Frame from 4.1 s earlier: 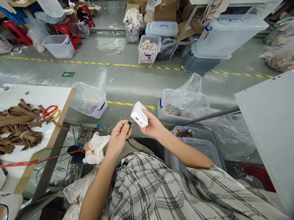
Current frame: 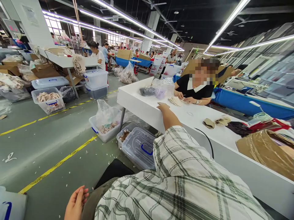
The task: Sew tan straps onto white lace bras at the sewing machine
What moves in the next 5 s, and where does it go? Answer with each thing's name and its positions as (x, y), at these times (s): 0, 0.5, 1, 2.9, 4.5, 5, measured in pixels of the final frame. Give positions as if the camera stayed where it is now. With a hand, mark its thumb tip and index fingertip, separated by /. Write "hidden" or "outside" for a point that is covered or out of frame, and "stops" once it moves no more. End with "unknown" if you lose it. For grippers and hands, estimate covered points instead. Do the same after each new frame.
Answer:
left hand: (82, 188)/(84, 188) (81, 191)/(83, 190) outside unknown

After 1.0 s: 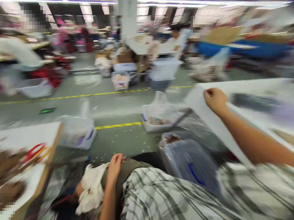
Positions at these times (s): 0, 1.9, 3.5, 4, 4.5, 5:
white lace bra: (91, 186) hidden (37, 209) (38, 216) (44, 219) outside
right hand: (185, 96)/(185, 100) (19, 200)/(23, 196) outside outside outside outside

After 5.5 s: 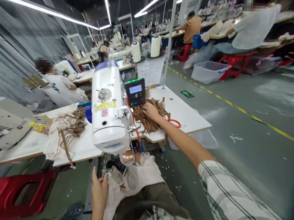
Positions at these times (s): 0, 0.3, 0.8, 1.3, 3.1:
white lace bra: (133, 178) (135, 185) (153, 213) (143, 190) (130, 169)
tan strap: hidden hidden (141, 199) (146, 164) hidden
left hand: (107, 171)/(98, 168) (111, 185)/(112, 181) (149, 219)/(151, 218) (134, 186)/(136, 182) (126, 163)/(126, 154)
right hand: (143, 109)/(143, 110) (155, 111)/(150, 108) (146, 203)/(143, 199) (161, 148)/(164, 144) (126, 142)/(130, 140)

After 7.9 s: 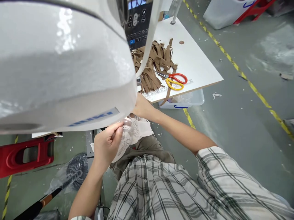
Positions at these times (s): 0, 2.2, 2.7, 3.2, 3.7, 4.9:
white lace bra: (132, 131) (127, 132) (128, 132) (128, 132) (127, 131) (123, 148)
left hand: (120, 129)/(123, 124) (114, 127)/(118, 125) (114, 127)/(118, 124) (112, 127)/(115, 124) (112, 126)/(114, 124) (111, 146)/(107, 157)

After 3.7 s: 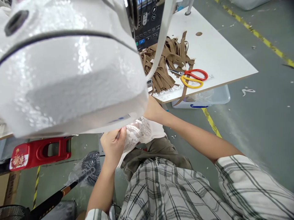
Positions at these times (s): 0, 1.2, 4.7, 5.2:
white lace bra: (138, 132) (134, 149) hidden hidden
tan strap: hidden (154, 167) (203, 135) hidden
left hand: (123, 127)/(125, 125) (122, 147)/(118, 157) unknown
right hand: (130, 107)/(131, 107) (147, 180)/(143, 172) (203, 116)/(227, 124) unknown

